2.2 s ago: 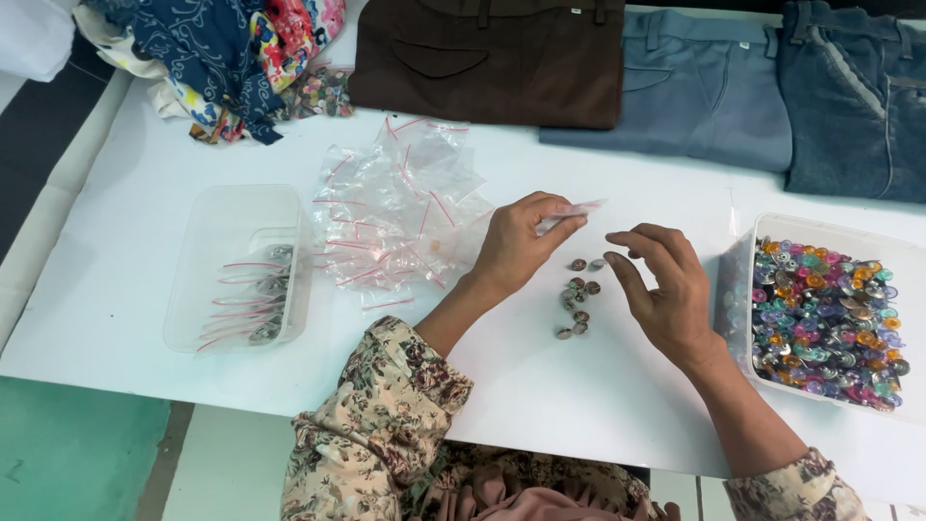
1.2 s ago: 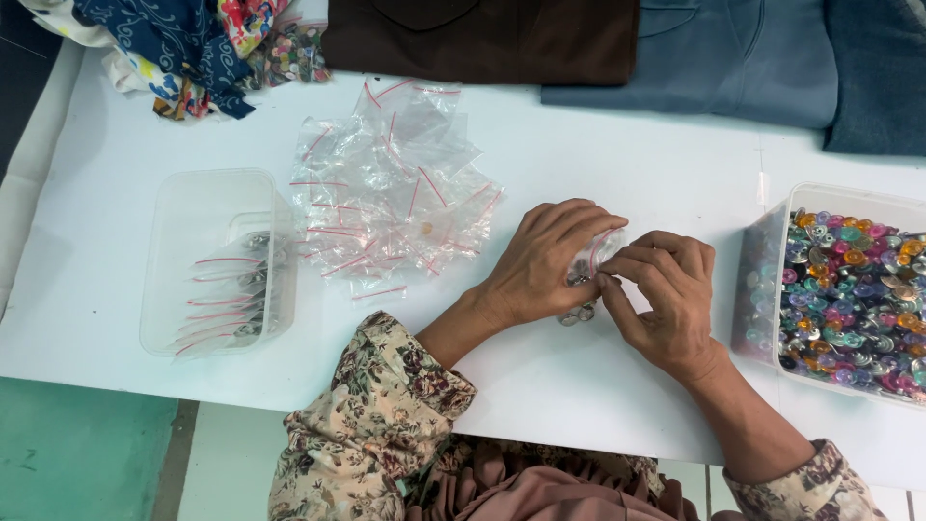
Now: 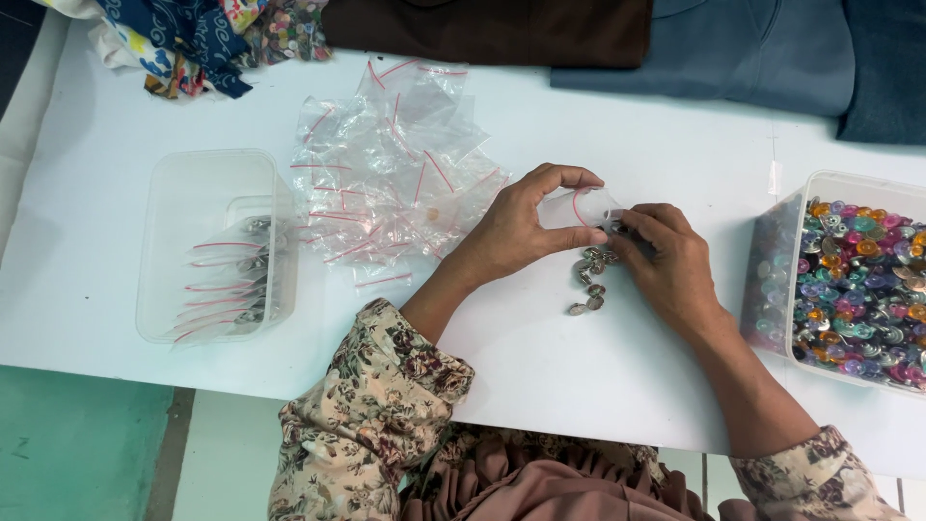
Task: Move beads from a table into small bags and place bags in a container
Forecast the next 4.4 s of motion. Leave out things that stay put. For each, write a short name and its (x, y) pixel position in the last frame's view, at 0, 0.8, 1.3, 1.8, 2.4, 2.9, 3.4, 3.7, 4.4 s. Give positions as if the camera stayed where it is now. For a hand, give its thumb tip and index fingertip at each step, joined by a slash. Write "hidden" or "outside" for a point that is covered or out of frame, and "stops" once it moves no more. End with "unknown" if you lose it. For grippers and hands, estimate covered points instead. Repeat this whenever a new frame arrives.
small clear zip bag with red seal: (579, 211) (587, 223) (587, 229) (583, 215) (582, 208) (591, 226) (592, 230) (590, 229) (571, 189)
silver metal bead: (615, 224) (638, 219) (595, 224) (552, 229) hidden hidden hidden hidden hidden
silver metal bead: hidden hidden hidden hidden (594, 251) (639, 229) hidden hidden hidden
left hand: (600, 245)/(598, 183) (608, 255)/(607, 197) (612, 262)/(610, 203) (607, 247)/(602, 188) (605, 237)/(601, 180) (612, 259)/(610, 201) (615, 265)/(615, 206) (614, 259)/(614, 208) (596, 214)/(586, 159)
right hand: (614, 240)/(622, 219) (644, 220)/(645, 207) (639, 230)/(637, 216) (639, 224)/(638, 207) (599, 254)/(599, 247) (650, 228)/(646, 213) (645, 230)/(643, 214) (641, 236)/(642, 225) (584, 268)/(584, 254)

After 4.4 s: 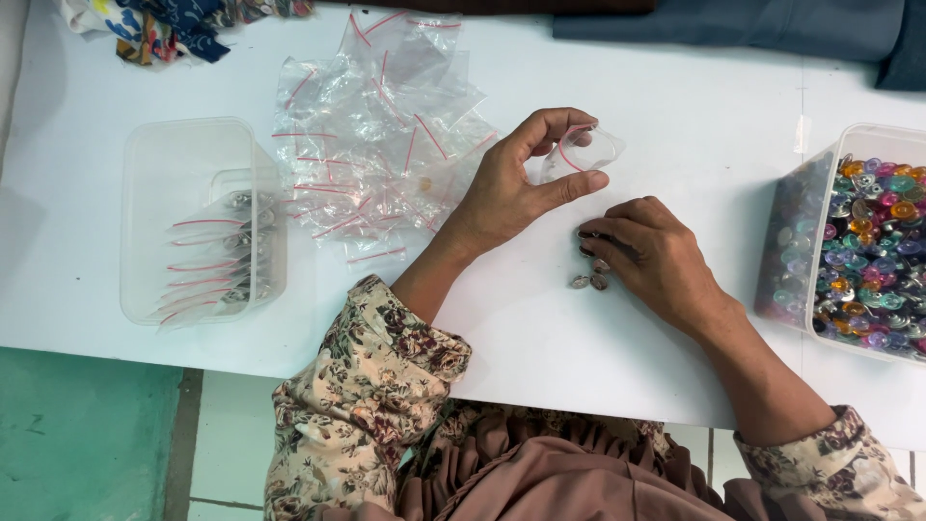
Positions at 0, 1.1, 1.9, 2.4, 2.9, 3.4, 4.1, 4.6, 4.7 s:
small clear zip bag with red seal: (576, 156) (595, 199) (583, 162) (562, 140) (589, 179) (597, 201) (598, 204) (564, 146) (558, 141)
silver metal bead: (587, 236) (641, 198) hidden hidden hidden hidden hidden hidden hidden
silver metal bead: (585, 248) (585, 248) (585, 248) (582, 251) (617, 219) (610, 183) hidden hidden hidden
silver metal bead: (599, 265) (599, 265) (599, 265) (615, 245) (633, 224) (651, 202) (639, 203) hidden hidden
left hand: (603, 183)/(593, 122) (621, 231)/(622, 170) (605, 191)/(600, 136) (580, 158)/(572, 104) (615, 213)/(611, 145) (622, 235)/(624, 174) (624, 239)/(627, 180) (584, 171)/(578, 113) (576, 162)/(568, 105)
right hand: (591, 242)/(590, 227) (655, 198)/(650, 187) (643, 206)/(636, 196) (589, 272)/(576, 245) (623, 225)/(618, 211) (652, 204)/(656, 191) (651, 206)/(653, 192) (610, 246)/(612, 227) (588, 286)/(588, 252)

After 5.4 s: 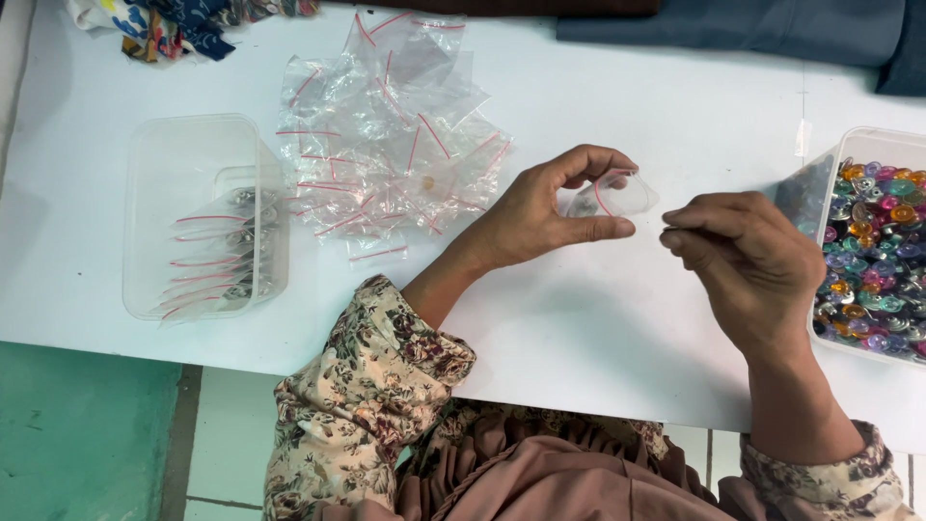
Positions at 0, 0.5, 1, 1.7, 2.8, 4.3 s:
small clear zip bag with red seal: (608, 198) (616, 222) (617, 223) (593, 191) (654, 180) (647, 173)
silver metal bead: (670, 232) (665, 222) (634, 225) hidden hidden hidden
silver metal bead: (670, 237) (668, 224) (634, 225) hidden hidden hidden
left hand: (629, 231)/(633, 174) (640, 260)/(645, 198) (639, 260)/(647, 199) (575, 150)/(623, 156) (632, 213)/(630, 197) (625, 208)/(627, 179)
right hand: (665, 232)/(677, 223) (665, 221)/(675, 215) (671, 221)/(675, 208) (619, 237)/(622, 202) (663, 195)/(650, 187) (650, 210)/(656, 184)

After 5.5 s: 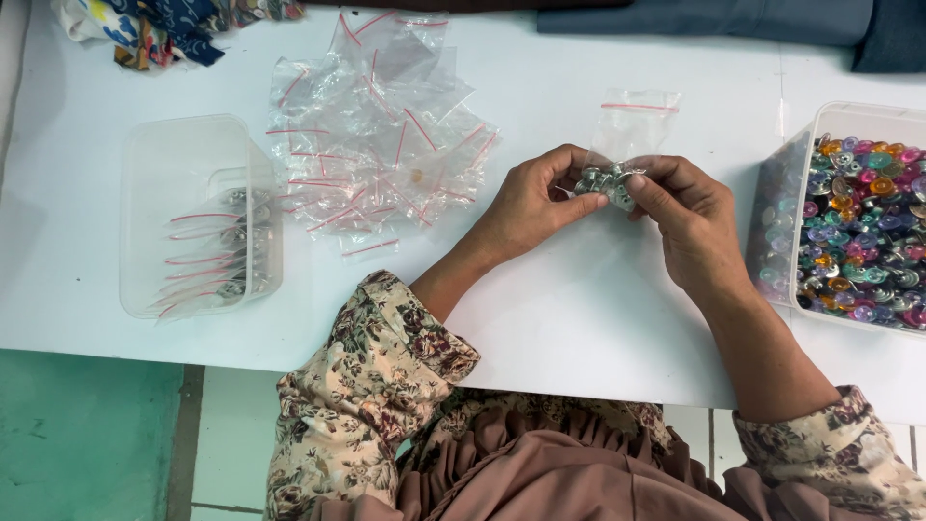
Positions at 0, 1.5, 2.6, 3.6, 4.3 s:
small clear zip bag with red seal: (627, 152) (639, 176) (629, 187) (621, 179) (625, 186)
left hand: (605, 199)/(606, 167) (617, 192)/(617, 188) (621, 200)/(617, 193) (615, 184)/(610, 184) (616, 189)/(614, 180)
right hand: (630, 181)/(629, 174) (641, 167)/(638, 185) (626, 187)/(634, 184) (630, 179)/(637, 179) (602, 207)/(612, 199)

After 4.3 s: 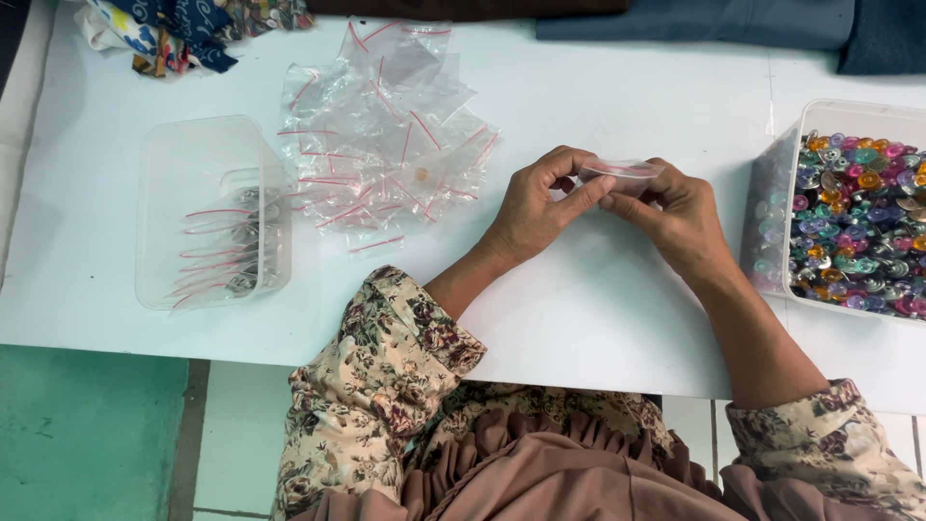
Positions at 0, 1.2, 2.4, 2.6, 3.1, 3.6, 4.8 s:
small clear zip bag with red seal: (619, 178) (614, 181) (608, 180) (611, 168) (490, 191) (193, 152) (178, 209)
left hand: (610, 180)/(608, 173) (616, 188)/(610, 180) (602, 180)/(599, 178) (597, 178)/(596, 170) (262, 214)/(281, 177) (232, 228)/(230, 217) (173, 242)/(161, 210)
right hand: (597, 199)/(607, 191) (633, 173)/(634, 166) (594, 203)/(598, 194) (603, 189)/(602, 187) (497, 213)/(497, 211) (184, 173)/(184, 160) (243, 224)/(233, 201)

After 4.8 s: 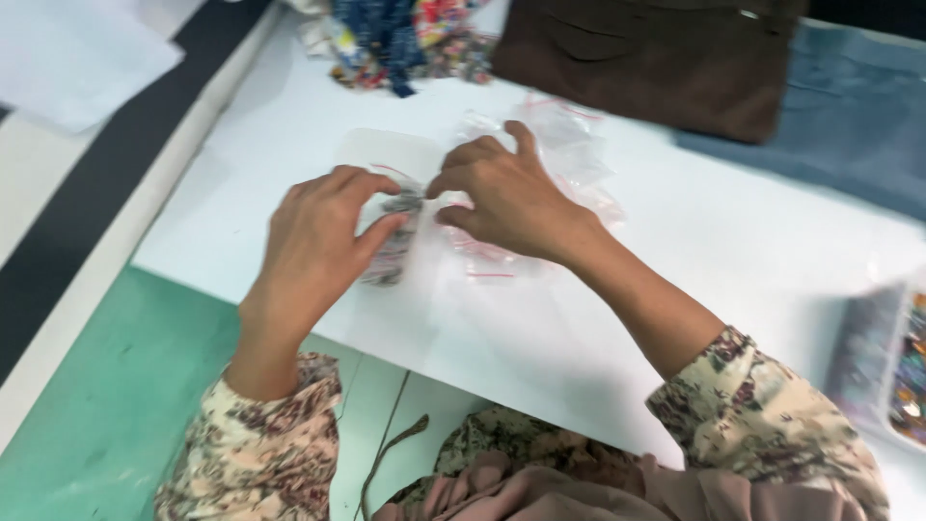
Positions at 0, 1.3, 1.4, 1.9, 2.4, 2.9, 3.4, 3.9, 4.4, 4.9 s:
small silver shank bead: hidden hidden hidden hidden hidden hidden hidden hidden (923, 316) (809, 277)
left hand: (399, 218)/(395, 191) (872, 360)/(890, 360) (866, 334)/(894, 361) (864, 316)/(882, 325) (915, 320)/(924, 335) (905, 343)/(915, 356) (901, 346)/(911, 358) outside (906, 309)/(908, 309) (791, 270)/(795, 270)
right hand: (441, 219)/(435, 200) outside outside outside outside outside outside outside outside outside

